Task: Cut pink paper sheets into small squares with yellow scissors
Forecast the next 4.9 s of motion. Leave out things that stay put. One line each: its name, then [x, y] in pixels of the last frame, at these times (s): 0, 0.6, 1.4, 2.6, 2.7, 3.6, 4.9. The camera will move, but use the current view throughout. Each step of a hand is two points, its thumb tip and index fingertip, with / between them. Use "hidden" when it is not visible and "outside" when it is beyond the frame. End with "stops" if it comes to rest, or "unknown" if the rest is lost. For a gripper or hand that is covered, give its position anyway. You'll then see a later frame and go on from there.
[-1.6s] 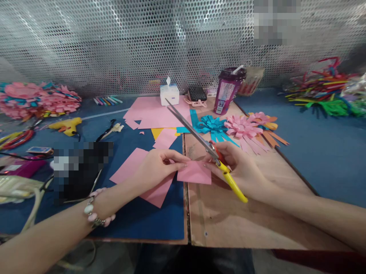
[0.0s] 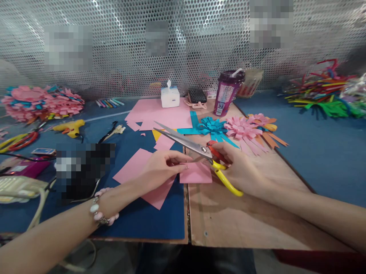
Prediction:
scissors with yellow and red handles: [210, 157] [221, 148] [224, 148] [217, 154] [217, 154] [220, 152] hidden
small pink paper piece: [196, 174] [196, 162] [197, 163] [197, 175] [197, 175] [199, 160] [199, 160]
left hand: [189, 166]/[192, 161] [186, 157]/[184, 142] [187, 159]/[188, 154] [189, 177]/[201, 168] [189, 176]/[200, 166] [191, 168]/[200, 156] [189, 169]/[196, 154]
right hand: [207, 168]/[208, 153] [205, 156]/[215, 145] [207, 156]/[217, 146] [202, 164]/[214, 151] [203, 163]/[213, 151] [203, 167]/[217, 152] unknown

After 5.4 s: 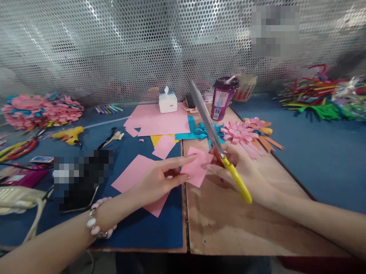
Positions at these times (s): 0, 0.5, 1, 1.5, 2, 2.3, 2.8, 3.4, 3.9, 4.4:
scissors with yellow and red handles: [222, 156] [221, 161] [216, 167] [215, 172] [213, 172] [211, 172] [216, 168] [202, 166] [217, 162] [205, 141]
small pink paper piece: [197, 166] [196, 166] [194, 164] [195, 166] [192, 162] [192, 162] [189, 166] [184, 168] [189, 161] [171, 144]
left hand: [188, 176]/[195, 157] [188, 177]/[194, 156] [188, 176]/[192, 155] [188, 173]/[195, 156] [183, 166]/[186, 156] [183, 166]/[184, 154] [186, 168]/[183, 148] [187, 168]/[180, 152] [187, 173]/[184, 158] [165, 151]/[169, 142]
right hand: [205, 169]/[216, 157] [202, 174]/[212, 161] [200, 177]/[208, 164] [198, 183]/[206, 167] [201, 184]/[207, 169] [200, 184]/[206, 170] [201, 175]/[211, 164] [199, 183]/[205, 165] [204, 175]/[214, 161] [212, 159]/[206, 145]

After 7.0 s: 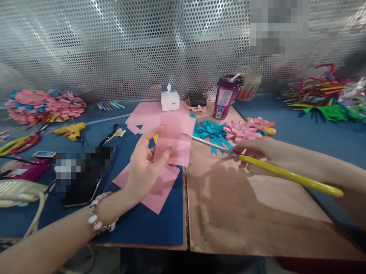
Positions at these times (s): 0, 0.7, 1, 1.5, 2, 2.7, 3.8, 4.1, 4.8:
scissors with yellow and red handles: [245, 158] [243, 164] [242, 165] [243, 165] [243, 165] [242, 165] [238, 168] [237, 169] [236, 170]
small pink paper piece: [174, 139] [187, 148] [188, 148] [188, 149] [188, 149] [188, 150] [184, 151] stops
left hand: [171, 148]/[161, 127] [182, 157]/[175, 134] [183, 158]/[176, 134] [183, 159]/[176, 135] [183, 158]/[176, 135] [184, 162]/[173, 130] [183, 162]/[170, 129] stops
right hand: [241, 164]/[230, 157] [243, 172]/[227, 161] stops

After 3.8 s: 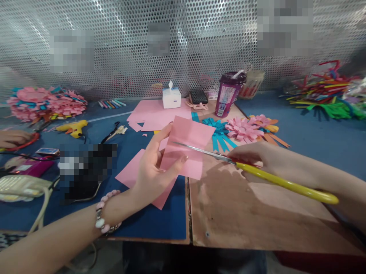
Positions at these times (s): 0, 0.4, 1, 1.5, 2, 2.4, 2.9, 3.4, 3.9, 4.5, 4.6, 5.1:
scissors with yellow and red handles: [240, 164] [239, 165] [239, 167] [238, 167] [237, 168] [236, 168] stops
left hand: [186, 159]/[174, 125] [185, 159]/[170, 125] [185, 159]/[171, 125] [184, 160]/[171, 125] [184, 160]/[172, 126] [184, 160]/[171, 125] [183, 161]/[170, 126] [183, 161]/[170, 126] [182, 161]/[170, 126] [182, 160]/[169, 124] [182, 160]/[169, 125] [180, 160]/[176, 133]
right hand: [236, 172]/[226, 168] [235, 175]/[226, 171] [234, 174]/[229, 173] [231, 173]/[232, 174] [229, 174]/[232, 175] [230, 175]/[234, 175] [230, 174]/[236, 176] [229, 175]/[239, 176] [230, 175]/[241, 177] [228, 175]/[238, 177] stops

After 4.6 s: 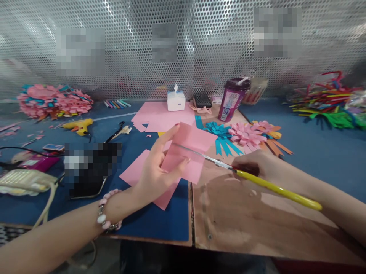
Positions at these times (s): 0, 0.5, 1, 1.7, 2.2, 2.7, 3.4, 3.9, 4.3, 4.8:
scissors with yellow and red handles: [238, 172] [237, 172] [234, 171] [231, 169] [227, 162] [228, 155] stops
small pink paper piece: [189, 152] [188, 153] [187, 150] [187, 151] [189, 156] [202, 164] [200, 171] [179, 140] [174, 139] [174, 139]
larger pink paper sheet: [150, 179] [150, 179] [150, 179] [150, 179] [150, 179] [150, 179] [150, 179] [150, 179] [156, 179] [161, 181]
left hand: [187, 161]/[177, 127] [185, 162]/[183, 134] [185, 161]/[181, 132] [184, 158]/[179, 133] [185, 155]/[182, 140] [193, 170]/[197, 152] [186, 159]/[191, 135] [170, 144]/[169, 126] [164, 194]/[158, 152] [180, 202]/[177, 162]
right hand: [231, 178]/[242, 182] [230, 177]/[241, 181] [232, 179]/[236, 179] [231, 169]/[239, 177] [229, 163]/[240, 163] [231, 156]/[227, 159] [208, 167]/[207, 164] [178, 140]/[183, 140] [182, 139]/[181, 129] [185, 174]/[183, 162]

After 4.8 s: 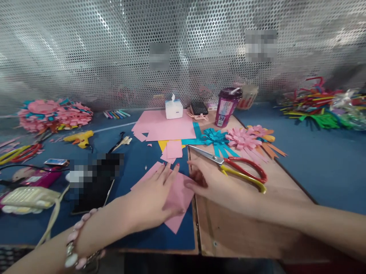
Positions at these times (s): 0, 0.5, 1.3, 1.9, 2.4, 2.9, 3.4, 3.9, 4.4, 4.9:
larger pink paper sheet: [166, 192] [197, 174] [197, 160] [204, 164] [202, 172] [202, 173] [202, 173] [202, 174] [202, 180] [203, 184]
left hand: [185, 211]/[178, 170] [195, 189]/[175, 142] [187, 180]/[193, 158] [193, 176]/[190, 162] [194, 180]/[197, 186] [194, 179]/[196, 177] [193, 178]/[198, 176] [194, 179]/[198, 178] [192, 184]/[195, 186] [190, 186]/[195, 184]
right hand: [188, 183]/[185, 170] [209, 171]/[206, 147] [202, 180]/[201, 154] [202, 174]/[201, 171] [199, 176]/[193, 170] [199, 177]/[197, 175] [199, 177]/[198, 175] [198, 177]/[199, 176] [199, 185]/[193, 177] [200, 189]/[194, 189]

